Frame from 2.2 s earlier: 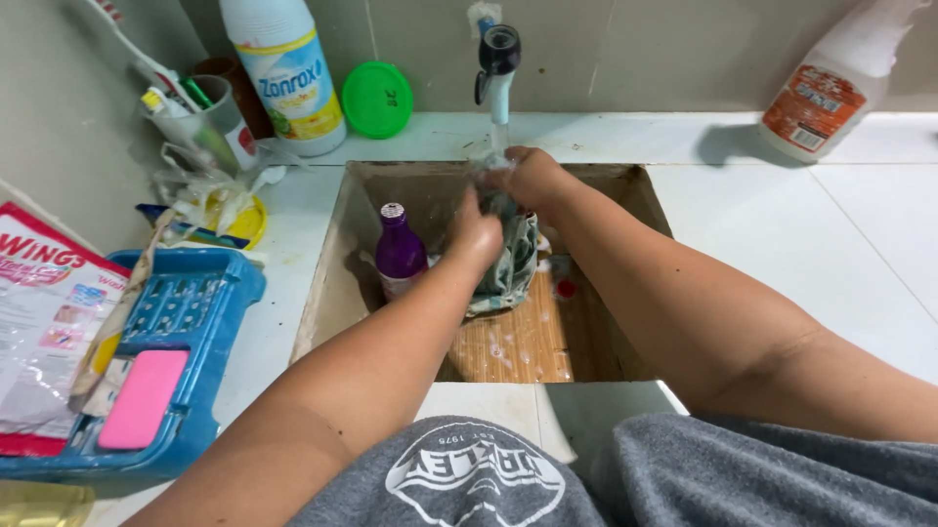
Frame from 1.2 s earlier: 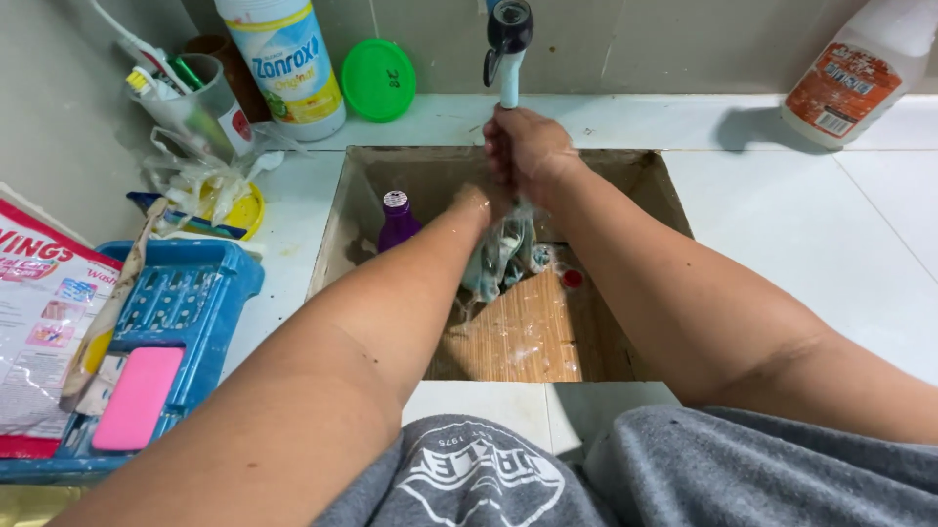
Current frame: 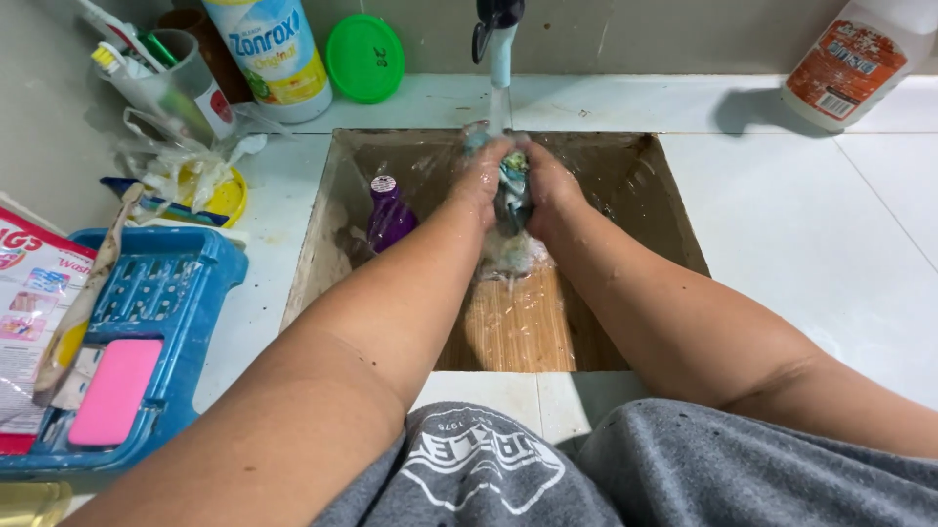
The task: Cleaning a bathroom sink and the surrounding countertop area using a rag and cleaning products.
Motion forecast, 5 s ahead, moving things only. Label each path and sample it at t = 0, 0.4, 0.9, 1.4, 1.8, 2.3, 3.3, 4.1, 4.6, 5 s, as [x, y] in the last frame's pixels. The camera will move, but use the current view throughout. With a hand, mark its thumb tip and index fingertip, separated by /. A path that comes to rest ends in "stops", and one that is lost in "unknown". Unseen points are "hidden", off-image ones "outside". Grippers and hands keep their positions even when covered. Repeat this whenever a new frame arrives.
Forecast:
green patterned rag: [511, 187] [508, 156] [501, 228] [504, 194] [488, 193] [497, 208] [478, 218] [493, 213] [476, 215] [480, 224]
left hand: [511, 133]/[511, 138] [491, 147]/[512, 151] [499, 207]/[483, 177] [497, 199]/[490, 201] [482, 166]/[502, 162] [467, 149]/[486, 161] [465, 155]/[459, 168] [474, 177]/[479, 172] [480, 192]/[504, 196] [413, 252]/[453, 270]
right hand: [527, 133]/[501, 150] [482, 153]/[498, 139] [507, 172]/[505, 151] [561, 143]/[569, 149] [523, 162]/[480, 182] [524, 158]/[504, 185] [499, 141]/[502, 146] [507, 164]/[523, 158] [453, 201]/[474, 190] [430, 249]/[459, 257]

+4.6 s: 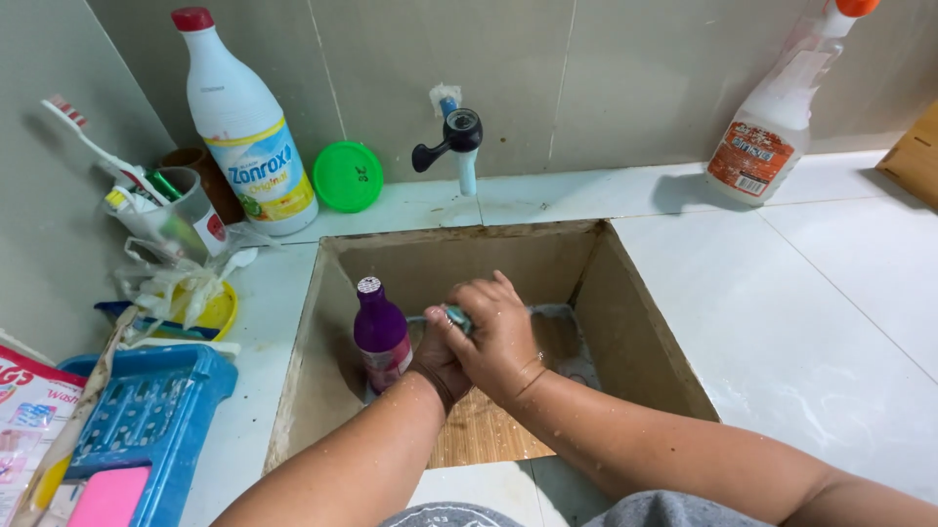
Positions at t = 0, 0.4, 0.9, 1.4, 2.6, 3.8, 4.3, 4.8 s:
green patterned rag: [459, 319] [464, 327] [470, 338] [454, 349] [461, 357] [593, 188] [530, 183] [477, 204]
left hand: [460, 295]/[484, 296] [401, 358]/[441, 373] [456, 288]/[507, 301] [455, 316]/[496, 318] [463, 332]/[492, 330] [503, 409]/[498, 417] [476, 416]/[468, 418] [465, 438]/[457, 437]
right hand: [437, 311]/[455, 299] [418, 358]/[446, 363] [443, 337]/[455, 321] [428, 348]/[444, 335] [443, 386]/[451, 306] [576, 220]/[587, 180] [515, 214]/[525, 183] [476, 238]/[470, 202]

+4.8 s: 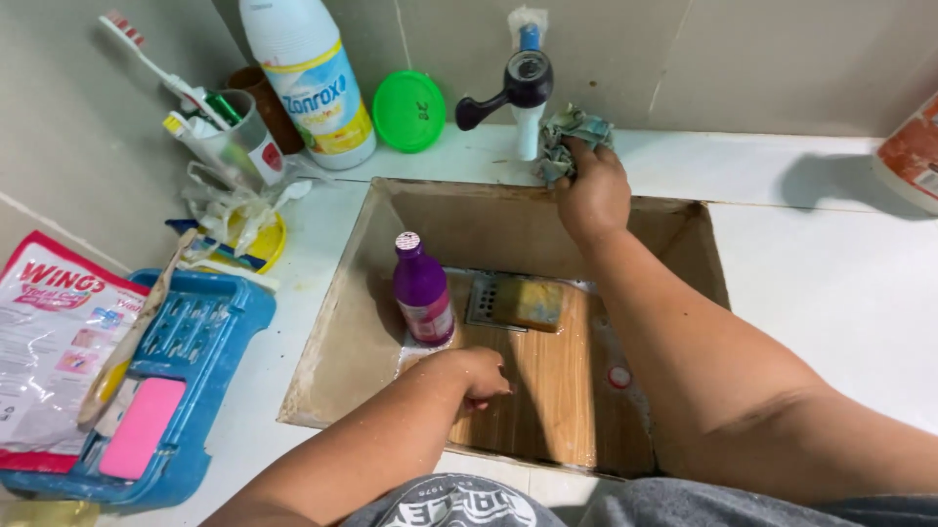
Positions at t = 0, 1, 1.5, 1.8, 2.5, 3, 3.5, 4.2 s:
green patterned rag: [572, 142] [519, 163] [652, 182] [665, 261] [572, 160] [554, 261] [532, 273] [539, 280]
left hand: [511, 388]/[502, 385] [503, 393]/[497, 393] [530, 401]/[509, 406] [544, 405]/[525, 406] [548, 413]/[519, 421] [551, 408]/[535, 405] [563, 402]/[546, 397] [556, 356]/[529, 281]
right hand: [563, 181]/[564, 138] [538, 188]/[530, 161] [654, 217]/[659, 185] [697, 243]/[691, 222] [533, 190]/[542, 162] [601, 155]/[599, 138] [458, 174]/[473, 142] [574, 256]/[569, 260]

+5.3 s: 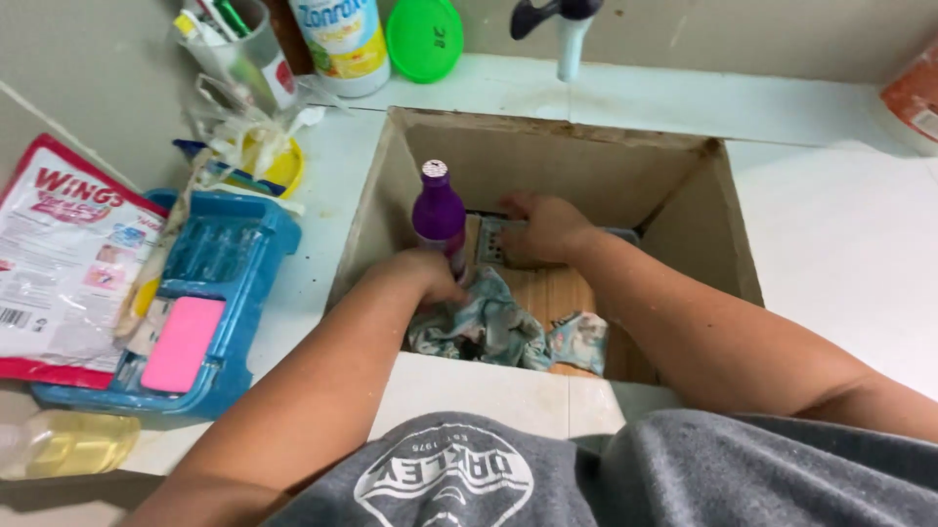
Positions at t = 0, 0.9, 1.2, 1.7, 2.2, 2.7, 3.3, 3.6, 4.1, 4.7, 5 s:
purple bottle: [440, 222] [441, 213] [481, 192] [547, 190] [567, 162] [578, 165] [540, 168] [519, 227] [512, 234] [507, 229] [511, 235]
yellow sponge: hidden [580, 281] [572, 221] [605, 219] [591, 210] [600, 211] [618, 169] [621, 91] [549, 83] [616, 92] [609, 94]
left hand: [465, 305]/[441, 284] [465, 239]/[426, 207] [501, 207]/[477, 183] [571, 178]/[556, 177] [595, 143]/[568, 149] [604, 128]/[579, 150] [565, 160]/[529, 156] [537, 257]/[494, 203] [528, 265]/[486, 211] stops
right hand: [500, 246]/[500, 204] [593, 286]/[566, 265] [576, 235]/[582, 210] [607, 224]/[616, 194] [590, 229]/[588, 205] [593, 224]/[595, 200] [628, 172]/[638, 144] [644, 77]/[642, 60] [538, 125]/[555, 111] [589, 120]/[592, 99] [578, 121]/[593, 114]

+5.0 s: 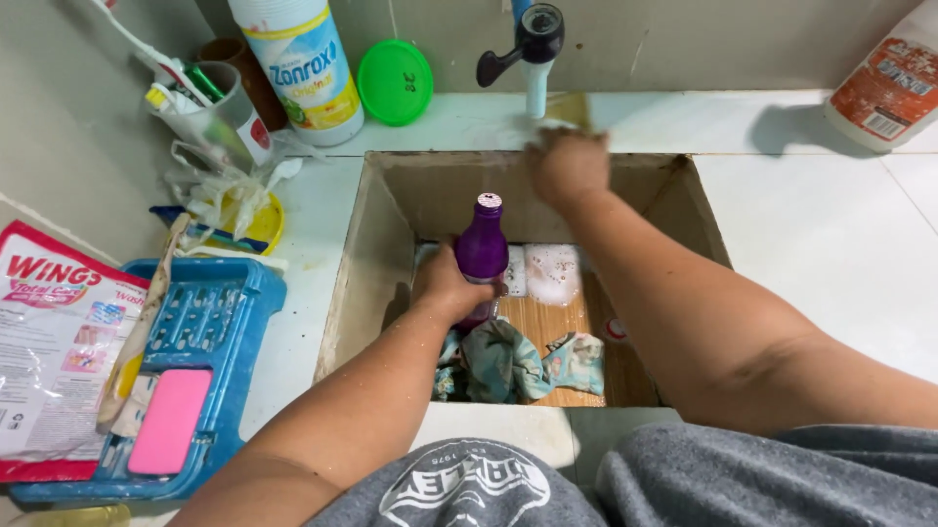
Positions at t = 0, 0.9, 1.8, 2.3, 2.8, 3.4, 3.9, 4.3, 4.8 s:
yellow sponge: [566, 116] [536, 107] [554, 108] [560, 99] [653, 107] [626, 102] [642, 106] [629, 103] [603, 112]
right hand: [538, 144]/[552, 136] [510, 153]/[522, 120] [506, 138]/[529, 119] [508, 126]/[537, 123] [607, 125]/[636, 108] [580, 116]/[603, 114] [597, 116]/[619, 116] [598, 116]/[608, 115] [564, 129]/[582, 116]

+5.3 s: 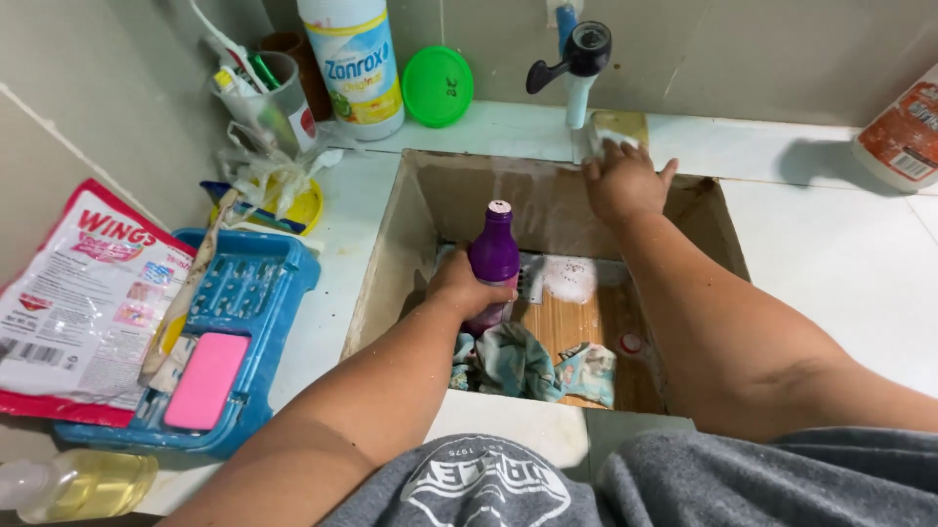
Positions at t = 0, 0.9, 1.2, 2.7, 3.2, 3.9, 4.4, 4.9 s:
yellow sponge: [619, 133] [645, 140] [598, 136] [609, 132] [614, 132] [579, 139] [616, 139] [663, 137]
right hand: [577, 160]/[596, 138] [611, 177]/[622, 143] [565, 171]/[578, 144] [585, 166]/[591, 144] [593, 170]/[599, 145] [554, 164]/[558, 140] [592, 165]/[595, 143] [634, 170]/[646, 142]

